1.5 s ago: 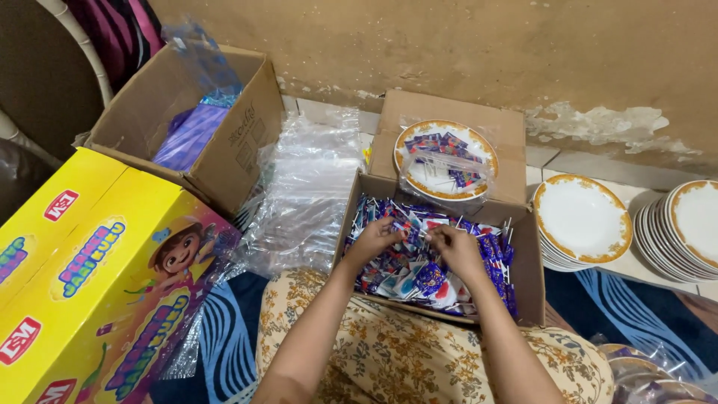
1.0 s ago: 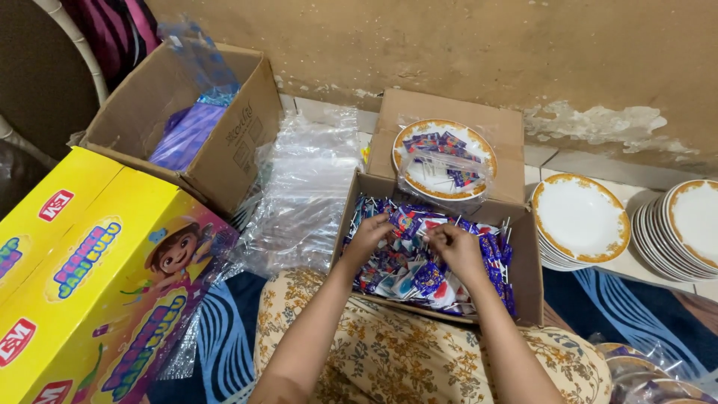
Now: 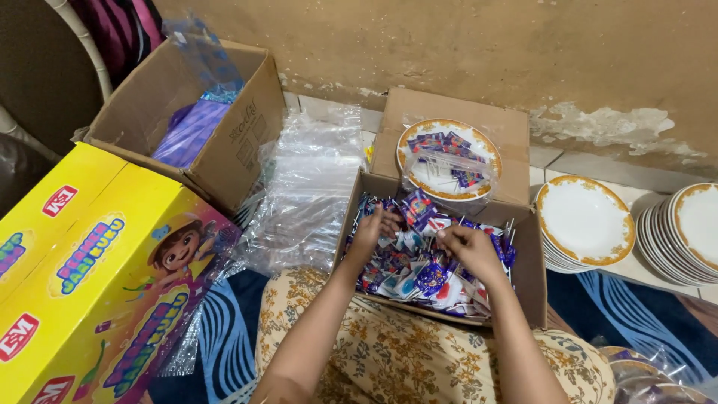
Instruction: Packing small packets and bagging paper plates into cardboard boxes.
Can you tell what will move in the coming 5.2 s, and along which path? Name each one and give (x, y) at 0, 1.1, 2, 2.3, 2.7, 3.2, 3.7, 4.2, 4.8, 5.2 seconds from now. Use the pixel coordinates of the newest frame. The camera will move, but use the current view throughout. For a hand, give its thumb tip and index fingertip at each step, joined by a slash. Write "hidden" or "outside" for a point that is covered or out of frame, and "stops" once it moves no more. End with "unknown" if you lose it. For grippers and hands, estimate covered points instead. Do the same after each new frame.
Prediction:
bunch of purple-wrapped lollipops: hidden hidden hidden hidden (413, 232) (419, 230) (422, 219) (413, 231) (411, 235) (406, 232)
left hand: (378, 202)/(399, 219) (393, 244)/(398, 231) (392, 243)/(390, 228) (379, 222)/(382, 218) (395, 230)/(390, 207) (396, 238)/(398, 215) (395, 228)/(397, 219) (407, 232)/(402, 231) (405, 233)/(403, 226) (400, 222)/(397, 222)
right hand: (443, 238)/(437, 242) (432, 247)/(428, 246) (408, 265)/(407, 259) (413, 264)/(409, 257) (433, 235)/(452, 210) (452, 227)/(458, 224) (452, 230)/(457, 228) (426, 249)/(427, 241) (421, 244)/(425, 245) (420, 246)/(422, 237)

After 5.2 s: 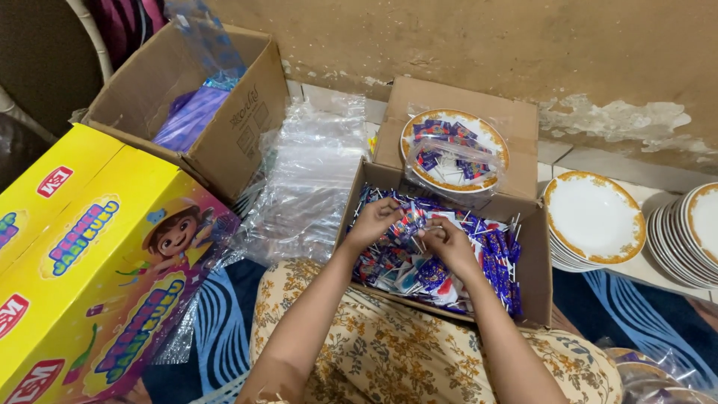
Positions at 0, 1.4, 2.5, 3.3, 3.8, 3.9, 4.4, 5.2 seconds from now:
bunch of purple-wrapped lollipops: (408, 222) (455, 167) hidden hidden hidden hidden hidden hidden
bunch of purple-wrapped lollipops: hidden hidden hidden hidden (432, 226) (427, 223) (422, 217) (415, 215)
left hand: (402, 213)/(400, 213) (372, 188)/(385, 199) (393, 235)/(394, 221) (394, 238)/(394, 237) (398, 219)/(402, 210) (398, 222)/(400, 204) (403, 217)/(412, 217) (415, 222)/(406, 216)
right hand: (422, 236)/(425, 228) (480, 194)/(471, 201) (431, 238)/(426, 232) (436, 222)/(435, 216) (453, 229)/(456, 215) (453, 226)/(458, 212) (436, 225)/(439, 210) (421, 224)/(429, 211)

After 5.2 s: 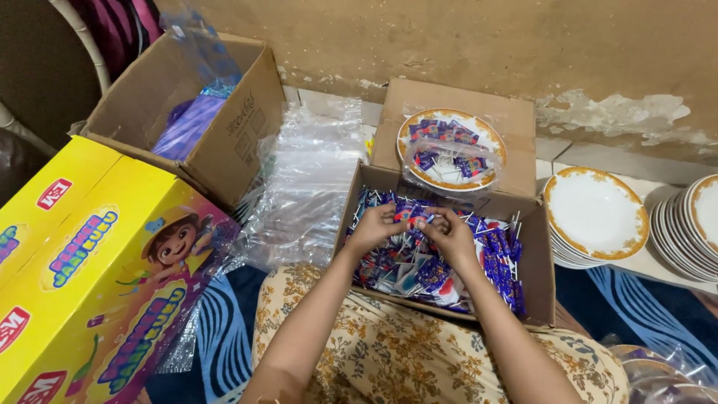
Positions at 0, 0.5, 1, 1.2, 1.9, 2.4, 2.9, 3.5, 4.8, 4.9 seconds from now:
bunch of purple-wrapped lollipops: (412, 219) (404, 208) (403, 206) (401, 208) (400, 208) (414, 207) (445, 169) (435, 158) hidden hidden
left hand: (411, 226)/(402, 220) (407, 215)/(397, 206) (404, 212)/(397, 210) (406, 216)/(399, 210) (404, 218)/(396, 206) (390, 201)/(397, 204) (390, 207)/(393, 210) (392, 236)/(392, 229) (378, 212)/(381, 212) (378, 211)/(380, 210)
right hand: (418, 228)/(426, 214) (411, 246)/(411, 240) (406, 237)/(408, 236) (409, 237)/(409, 236) (415, 243)/(414, 238) (428, 239)/(425, 240) (465, 180)/(467, 187) (447, 167)/(447, 174) (417, 260)/(418, 239) (417, 258)/(417, 239)

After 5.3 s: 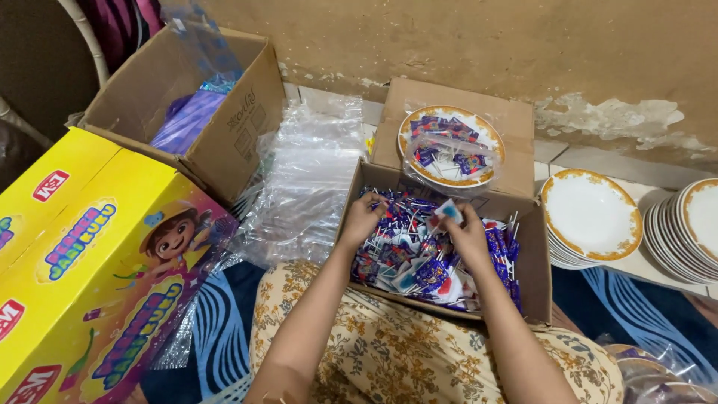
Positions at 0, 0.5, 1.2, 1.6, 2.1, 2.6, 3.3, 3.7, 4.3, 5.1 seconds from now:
bunch of purple-wrapped lollipops: (447, 212) (423, 207) (429, 208) (409, 216) (401, 209) (433, 171) (440, 162) hidden hidden hidden
left hand: (385, 207)/(387, 202) (395, 213)/(398, 199) (412, 240)/(420, 223) (409, 218)/(406, 206) (402, 213)/(395, 199) (372, 183)/(378, 183) (383, 222)/(386, 212) (387, 242)/(382, 241) (392, 244)/(385, 241) (391, 215)/(387, 196)
right hand: (443, 219)/(448, 213) (439, 221)/(445, 218) (437, 218)/(432, 218) (419, 227)/(419, 226) (415, 232)/(413, 233) (453, 202)/(454, 203) (450, 195)/(452, 191) (411, 251)/(402, 231) (439, 221)/(437, 217) (432, 232)/(442, 217)

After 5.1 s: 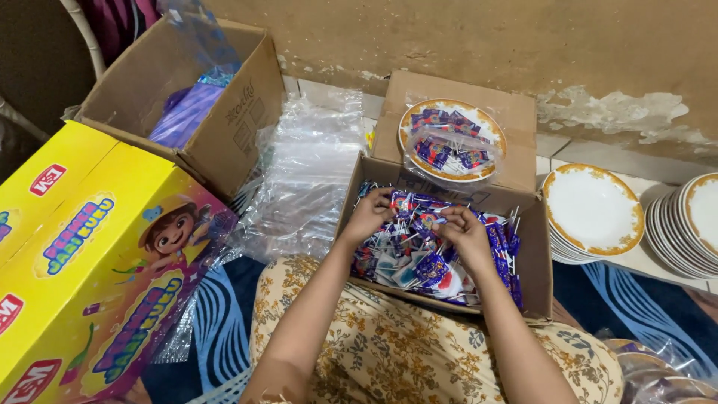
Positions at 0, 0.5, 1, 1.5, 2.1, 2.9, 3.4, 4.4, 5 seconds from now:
bunch of purple-wrapped lollipops: (416, 212) (415, 218) (403, 209) (402, 207) (475, 164) hidden hidden hidden hidden
left hand: (393, 212)/(389, 192) (411, 228)/(410, 214) (400, 207)/(397, 200) (401, 208)/(397, 196) (388, 199)/(390, 196) (392, 243)/(391, 242) (389, 248)/(392, 245) (391, 218)/(393, 211) (379, 197)/(388, 200)
right hand: (434, 229)/(444, 213) (423, 228)/(430, 205) (410, 240)/(408, 231) (416, 237)/(414, 234) (471, 176)/(468, 184) (436, 227)/(433, 222) (415, 254)/(405, 228) (420, 236)/(420, 230) (446, 217)/(444, 214)

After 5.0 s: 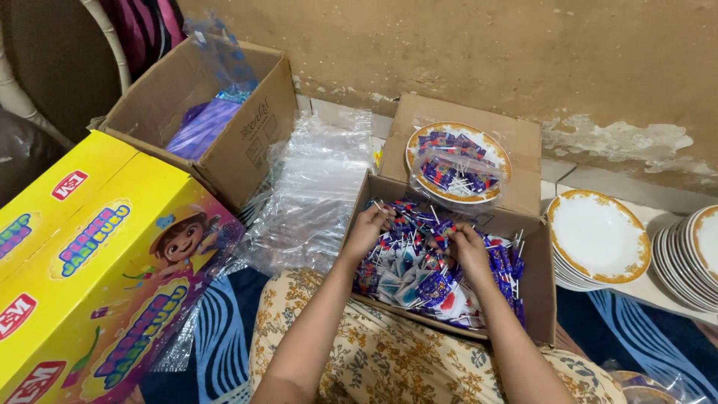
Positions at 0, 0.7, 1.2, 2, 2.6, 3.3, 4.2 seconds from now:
bunch of purple-wrapped lollipops: (420, 230) (419, 232) (414, 235) (411, 221) (407, 229) (437, 194) hidden
left hand: (385, 211)/(393, 214) (399, 222)/(404, 231) (415, 249)/(404, 246) (401, 229)/(402, 232) (411, 225)/(404, 231) (396, 213)/(396, 218) (390, 252)/(391, 244)
right hand: (450, 232)/(448, 230) (435, 237)/(435, 232) (422, 248)/(429, 233) (419, 248)/(421, 242) (426, 242)/(423, 240) (458, 217)/(457, 225) (427, 220)/(439, 236)

